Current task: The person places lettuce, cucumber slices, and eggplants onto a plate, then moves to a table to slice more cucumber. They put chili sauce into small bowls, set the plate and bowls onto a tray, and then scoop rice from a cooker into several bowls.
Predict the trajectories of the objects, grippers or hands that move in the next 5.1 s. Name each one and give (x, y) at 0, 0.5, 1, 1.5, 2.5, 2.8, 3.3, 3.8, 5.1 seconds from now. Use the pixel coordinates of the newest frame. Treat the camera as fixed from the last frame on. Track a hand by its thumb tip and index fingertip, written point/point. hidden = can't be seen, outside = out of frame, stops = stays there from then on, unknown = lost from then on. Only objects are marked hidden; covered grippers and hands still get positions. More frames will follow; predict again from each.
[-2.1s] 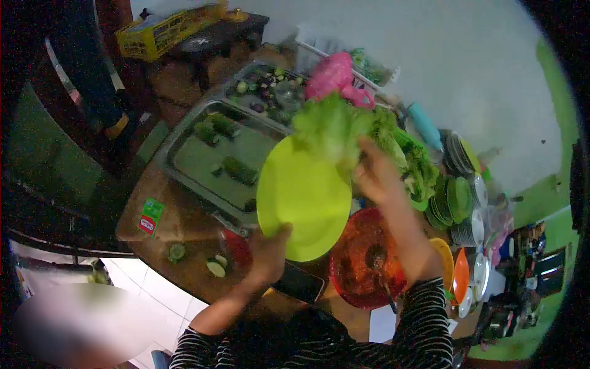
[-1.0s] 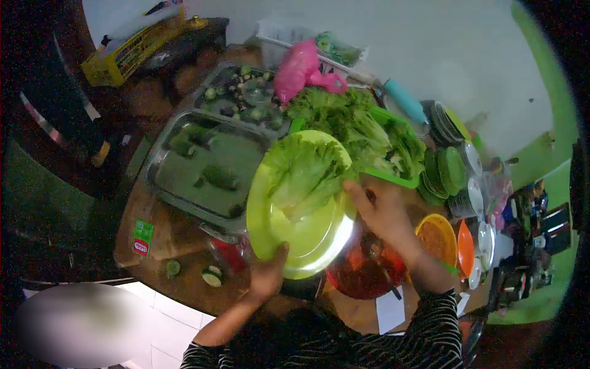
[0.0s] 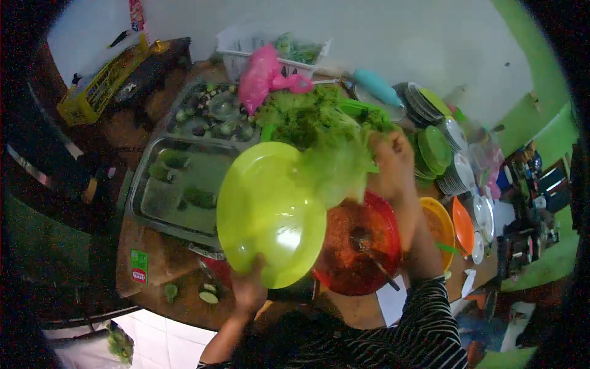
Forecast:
lime green oval plate: (271, 215) (245, 219) (242, 224) (249, 217) (255, 211) (247, 214) (254, 219) (245, 225) (247, 225)
broad lettuce leaf: (336, 164) (337, 139) hidden hidden hidden hidden hidden hidden hidden
lettuce leaf with white stem: hidden hidden (332, 101) (356, 80) (277, 132) (256, 156) (250, 175) (248, 178) (258, 174)
left hand: (264, 260)/(257, 251) (238, 270)/(231, 261) (237, 287)/(234, 271) (240, 266)/(229, 256) (252, 255)/(245, 243) (251, 256)/(240, 246) (254, 255)/(247, 247) (245, 276)/(236, 266) (241, 271)/(230, 262)
right hand: (374, 141)/(385, 146) (366, 106)/(366, 99) (332, 118)/(337, 115) (362, 92)/(365, 95) (296, 150)/(294, 141) (270, 177)/(268, 166) (266, 196)/(289, 195) (348, 110)/(356, 112) (334, 124)/(331, 106)

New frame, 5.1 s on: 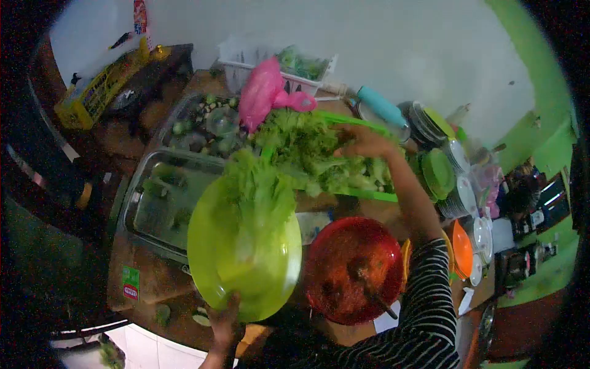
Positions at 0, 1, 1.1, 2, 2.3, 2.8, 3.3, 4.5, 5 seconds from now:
lime green oval plate: (244, 249) (244, 251) (244, 250) (255, 257) (261, 259) (264, 251) (269, 253) (246, 252) (260, 250)
lettuce leaf with white stem: (257, 196) (256, 199) (255, 198) (252, 210) (259, 209) (258, 201) (267, 203) (249, 209) (263, 207)
pale green lettuce leaf: hidden (348, 113) (345, 118) (272, 230) (289, 222) (297, 214) (284, 215) (261, 210) (277, 207)
ruffled lettuce leaf: hidden hidden hidden hidden hidden hidden hidden (348, 120) (367, 118)
left hand: (237, 296)/(226, 286) (236, 301)/(228, 289) (238, 301)/(228, 288) (256, 296)/(247, 283) (255, 298)/(252, 286) (261, 300)/(249, 279) (261, 288)/(247, 274) (246, 299)/(243, 287) (250, 294)/(248, 285)
right hand: (340, 146)/(337, 126) (362, 130)/(367, 108) (366, 128)/(369, 110) (299, 245)/(287, 233) (297, 196)/(302, 174) (339, 187)/(335, 180) (292, 240)/(294, 224) (362, 125)/(365, 114) (383, 116)/(372, 114)

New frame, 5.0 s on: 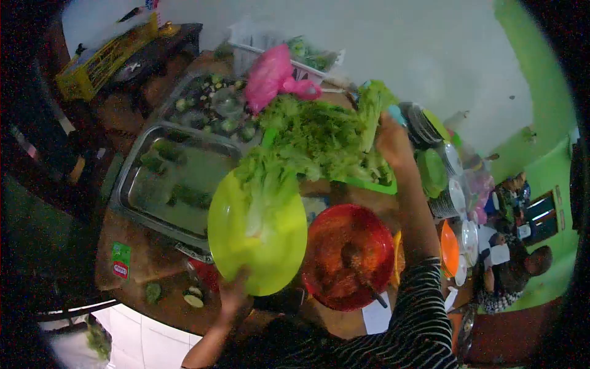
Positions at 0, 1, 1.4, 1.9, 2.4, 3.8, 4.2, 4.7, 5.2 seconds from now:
lime green oval plate: (257, 231) (250, 235) (253, 235) (248, 248) (234, 262) (215, 290) (219, 284) (217, 281) (220, 273)
lettuce leaf with white stem: (264, 187) (262, 189) (267, 191) (256, 194) (249, 198) (227, 224) (232, 222) (232, 215) (238, 217)
pale green lettuce leaf: (277, 188) (276, 190) (280, 191) (271, 195) (264, 201) (243, 225) (246, 224) (248, 215) (252, 220)
ruffled lettuce leaf: (372, 111) (323, 155) (330, 158) (366, 158) (339, 166) (267, 234) (263, 243) (266, 224) (273, 228)
left hand: (244, 275)/(243, 266) (249, 268)/(246, 258) (249, 270)/(243, 258) (244, 278)/(242, 268) (237, 283)/(239, 274) (234, 302)/(228, 288) (235, 300)/(228, 286) (233, 297)/(227, 284) (234, 294)/(229, 280)
right hand: (387, 111)/(377, 108) (325, 171)/(330, 159) (333, 163)/(329, 165) (388, 147)/(396, 142) (352, 172)/(363, 154) (252, 264)/(250, 252) (257, 257)/(260, 246) (249, 257)/(234, 242) (273, 239)/(289, 225)

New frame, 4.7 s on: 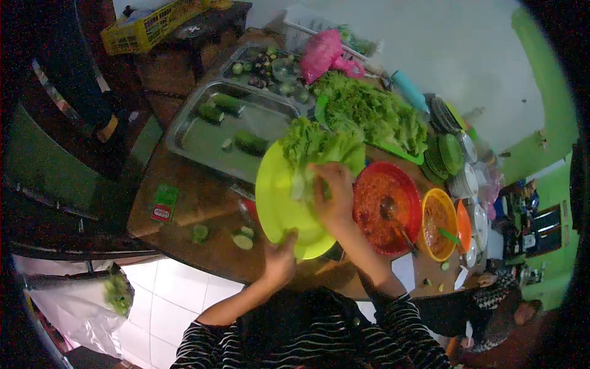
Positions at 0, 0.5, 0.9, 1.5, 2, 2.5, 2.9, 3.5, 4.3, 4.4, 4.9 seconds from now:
lime green oval plate: (298, 198) (299, 194) (303, 196) (304, 204) (236, 264) (232, 222) (242, 184) (240, 166) stops
lettuce leaf with white stem: (302, 153) (306, 158) (310, 160) (310, 165) (228, 214) (240, 172) (259, 152) (260, 152) (247, 144) (253, 153) (251, 158)
pale green lettuce leaf: (317, 153) (319, 160) (322, 165) (323, 167) (243, 219) (250, 175) (268, 154) (268, 152) (253, 142) (259, 152) (259, 157)
ruffled lettuce leaf: (341, 154) (341, 164) (343, 167) (347, 174) (265, 216) (271, 173) (287, 154) (284, 148) (268, 144) (272, 149) (272, 157)
left hand: (295, 231)/(287, 220) (295, 229)/(288, 218) (295, 230)/(287, 220) (294, 243)/(289, 236) (225, 289)/(228, 282) (226, 246)/(213, 227) (240, 209)/(225, 189) (245, 149)/(233, 122) (223, 153)/(219, 137) (236, 150)/(230, 138) (234, 155)/(223, 136)
right hand: (319, 186)/(314, 166) (339, 174)/(356, 159) (341, 179)/(358, 163) (345, 187)/(353, 165) (258, 233)/(274, 200) (259, 192)/(278, 159) (279, 168)/(288, 152) (287, 147)/(286, 129) (267, 157)/(274, 137) (271, 155)/(278, 137) (283, 155)/(288, 141)

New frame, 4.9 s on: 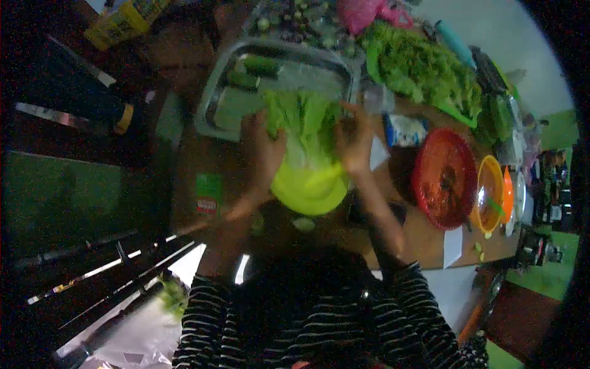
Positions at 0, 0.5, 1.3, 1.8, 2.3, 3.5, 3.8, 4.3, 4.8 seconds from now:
round cucumber slice: (303, 224) (303, 224) (326, 214) (298, 175) (299, 177) (299, 177) (299, 177) hidden hidden
green cucumber piece: (261, 65) (261, 65) (261, 65) (261, 65) (258, 67) (253, 166) (285, 310) (210, 302) (172, 287)
left hand: (283, 130)/(266, 109) (268, 150)/(238, 129) (257, 198)/(244, 179) (271, 182)/(259, 166) (257, 74)/(251, 65) (251, 219)/(248, 185) (270, 314)/(293, 303) (217, 302)/(214, 305) (178, 292)/(176, 291)
right hand: (340, 125)/(345, 108) (330, 232)/(322, 221) (326, 224)/(330, 211) (303, 177)/(308, 166) (345, 189)/(343, 181) (372, 282)/(369, 277) (331, 327)/(326, 324) (201, 361)/(199, 358) (163, 309)/(165, 307)

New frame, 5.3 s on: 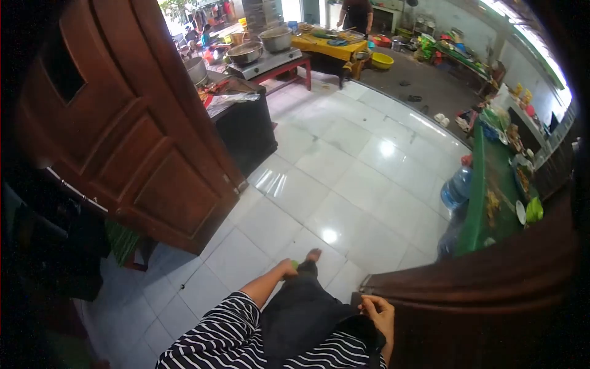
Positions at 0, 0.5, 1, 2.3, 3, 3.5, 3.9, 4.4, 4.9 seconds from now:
green cucumber piece: (292, 267) (315, 184) (275, 208) (299, 140) (308, 198) (275, 289) (320, 351) outside hidden
red-handled knife: hidden hidden hidden hidden hidden (217, 221) outside hidden hidden
left hand: (297, 275)/(293, 273) (321, 191)/(317, 190) (285, 209)/(280, 211) (295, 140)/(297, 143) (301, 196)/(304, 199) (264, 291)/(264, 296) (314, 355)/(319, 356) outside unknown
right hand: (367, 300)/(364, 298) (390, 188)/(387, 191) (358, 108)/(356, 110) (212, 86)/(210, 91) (221, 141)/(214, 142) (220, 219)/(216, 223) outside unknown

